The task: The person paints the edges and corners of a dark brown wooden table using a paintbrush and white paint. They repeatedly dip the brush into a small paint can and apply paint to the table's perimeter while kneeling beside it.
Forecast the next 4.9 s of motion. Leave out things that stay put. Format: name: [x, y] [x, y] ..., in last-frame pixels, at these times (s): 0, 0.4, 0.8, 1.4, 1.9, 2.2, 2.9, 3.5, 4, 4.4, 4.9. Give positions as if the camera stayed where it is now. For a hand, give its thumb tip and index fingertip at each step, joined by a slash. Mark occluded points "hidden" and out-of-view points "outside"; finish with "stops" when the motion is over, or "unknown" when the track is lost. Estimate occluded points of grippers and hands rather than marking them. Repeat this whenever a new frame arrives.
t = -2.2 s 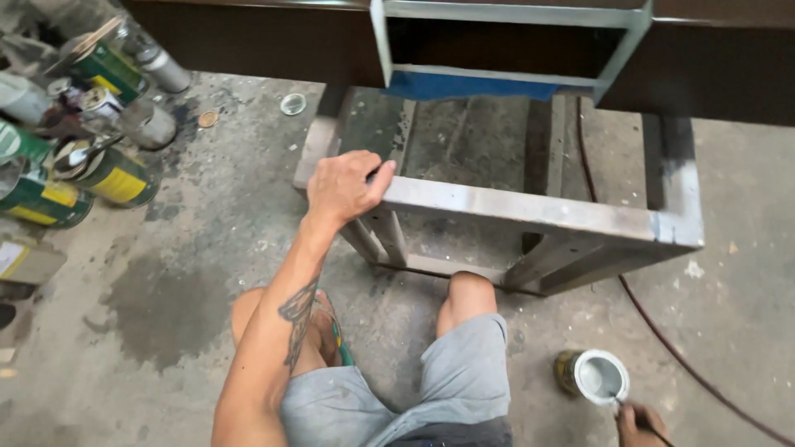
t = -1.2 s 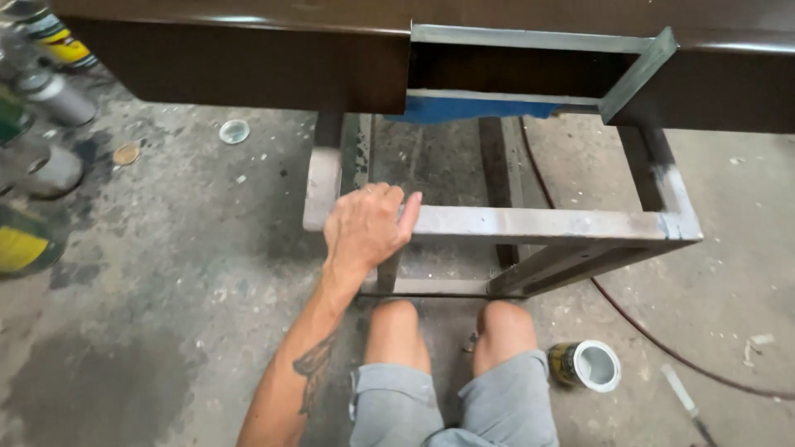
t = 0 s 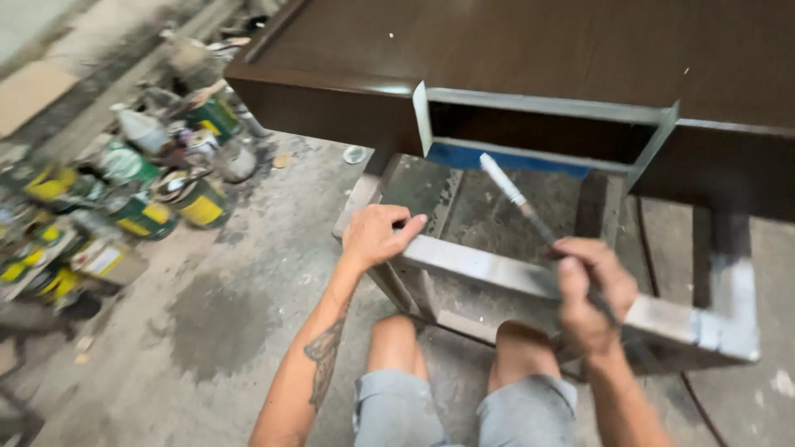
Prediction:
long black-handled paintbrush: [556, 248] [570, 277] [587, 257] [656, 253] [623, 224] [618, 202] [584, 177] [576, 181] [579, 175] [579, 169] [565, 209]
left hand: [425, 220]/[401, 235] [425, 211]/[402, 235] [415, 206]/[399, 235] [414, 207]/[398, 238] [414, 206]/[404, 234] [421, 202]/[412, 226] [421, 205]/[407, 235] [416, 205]/[401, 238] [415, 205]/[401, 238] [414, 206]/[400, 239] [425, 206]/[411, 235]
right hand: [571, 258]/[560, 250] [560, 267]/[553, 256] [584, 253]/[574, 238] [667, 254]/[644, 248] [601, 229]/[595, 224] [600, 210]/[591, 201] [558, 172]/[563, 164] [560, 173]/[554, 156] [553, 158]/[555, 158] [551, 147]/[556, 153] [532, 200]/[535, 199]

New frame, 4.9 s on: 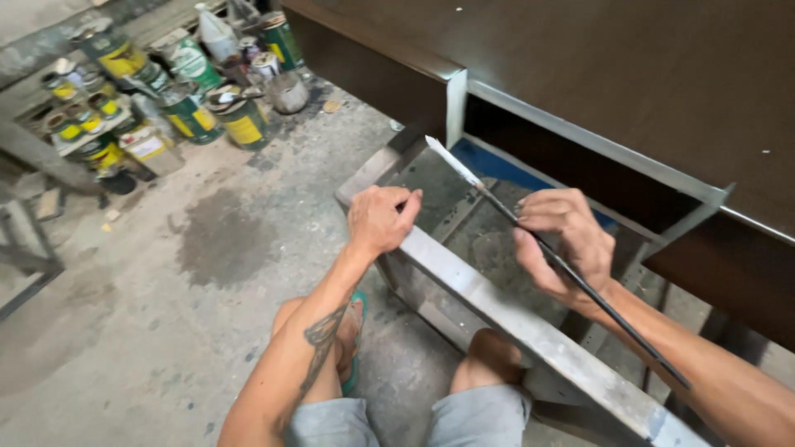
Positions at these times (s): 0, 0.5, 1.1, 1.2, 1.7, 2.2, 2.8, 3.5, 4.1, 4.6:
long black-handled paintbrush: [547, 250] [571, 202] [572, 197] [572, 196] [564, 196] [559, 207] [560, 226] [566, 224] [551, 200] [547, 199]
right hand: [516, 228]/[521, 228] [558, 184]/[554, 181] [558, 181]/[555, 173] [557, 180]/[552, 174] [549, 180]/[546, 175] [538, 189]/[533, 184] [531, 206]/[524, 200] [551, 212]/[551, 192] [540, 198]/[535, 176] [536, 197]/[531, 176]

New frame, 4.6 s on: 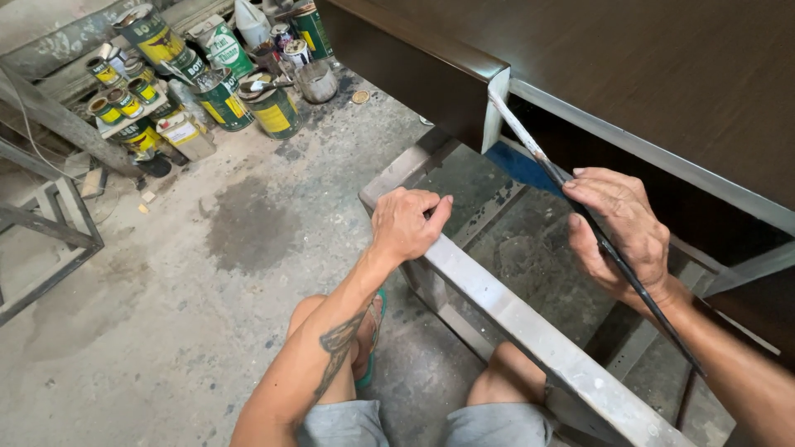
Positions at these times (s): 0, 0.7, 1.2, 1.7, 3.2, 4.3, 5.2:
long black-handled paintbrush: [586, 217] [590, 232] [595, 245] [597, 253] [639, 343] [638, 354] [586, 329]
left hand: [445, 197]/[415, 223] [445, 197]/[414, 223] [445, 197]/[414, 223] [445, 198]/[414, 224] [508, 207]/[479, 142] [489, 165]/[493, 203] [452, 175]/[430, 194]
right hand: [574, 214]/[570, 190] [570, 219]/[562, 197] [569, 221]/[559, 205] [570, 223]/[554, 214] [582, 306]/[574, 302] [581, 309]/[577, 308] [554, 303]/[544, 294]

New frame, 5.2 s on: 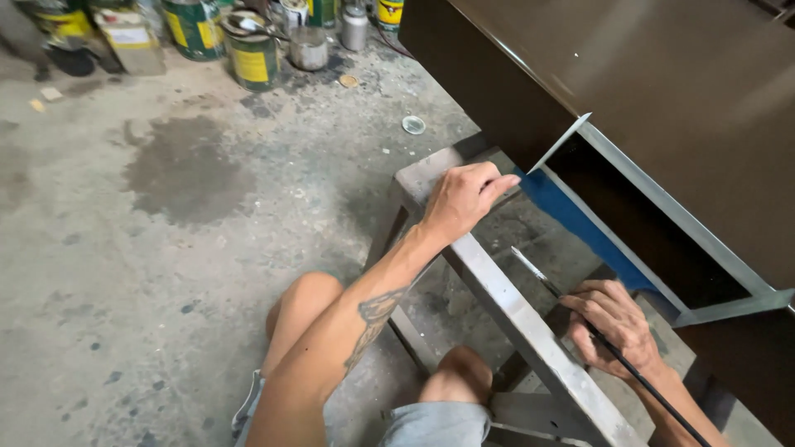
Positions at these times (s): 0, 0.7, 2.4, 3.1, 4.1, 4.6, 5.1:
long black-handled paintbrush: [599, 338] [592, 330] outside outside outside outside outside
left hand: [514, 182]/[485, 193] [513, 181]/[477, 190] [503, 230]/[480, 235] [502, 213]/[482, 227] [514, 224]/[478, 230] [527, 240]/[493, 236] [531, 229]/[501, 233]
right hand: [576, 312]/[563, 304] [565, 301]/[552, 296] outside outside outside outside outside

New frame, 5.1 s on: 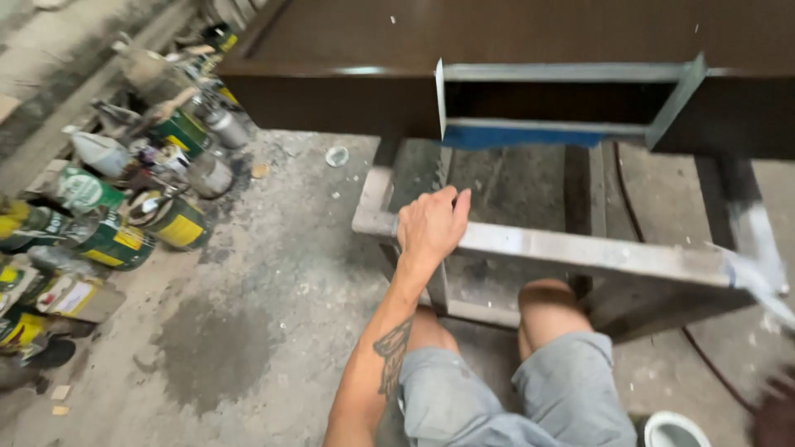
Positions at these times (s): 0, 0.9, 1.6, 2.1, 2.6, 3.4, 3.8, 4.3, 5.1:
long black-handled paintbrush: [788, 330] [573, 172] [548, 170] [535, 167] [532, 165] [533, 161] [526, 158] [528, 166] [527, 157]
right hand: [779, 385]/[783, 362] [538, 161]/[535, 141] [512, 145]/[514, 133] [503, 141]/[504, 130] [500, 140]/[500, 129] [500, 142]/[500, 124] [499, 138]/[499, 123] [492, 145]/[493, 129] [500, 142]/[499, 126]

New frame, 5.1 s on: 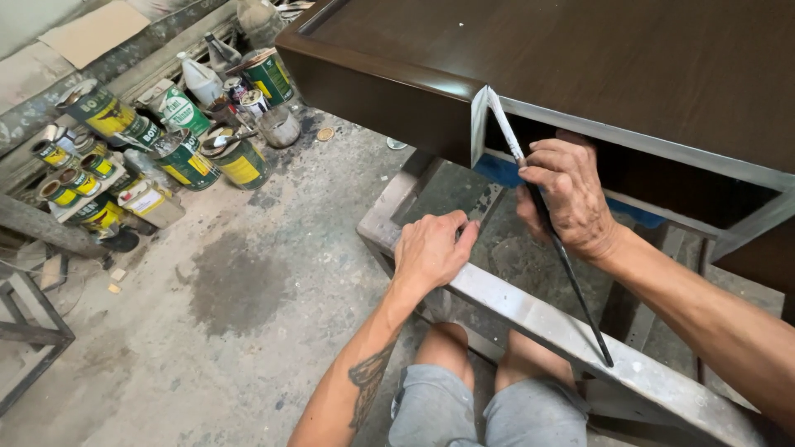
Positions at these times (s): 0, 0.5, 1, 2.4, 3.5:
long black-handled paintbrush: [543, 214] [539, 212] [542, 213] [569, 256] [556, 221]
right hand: [519, 188]/[521, 170] [515, 186]/[517, 169] [517, 186]/[518, 169] [523, 214]/[524, 200] [528, 194]/[533, 174]

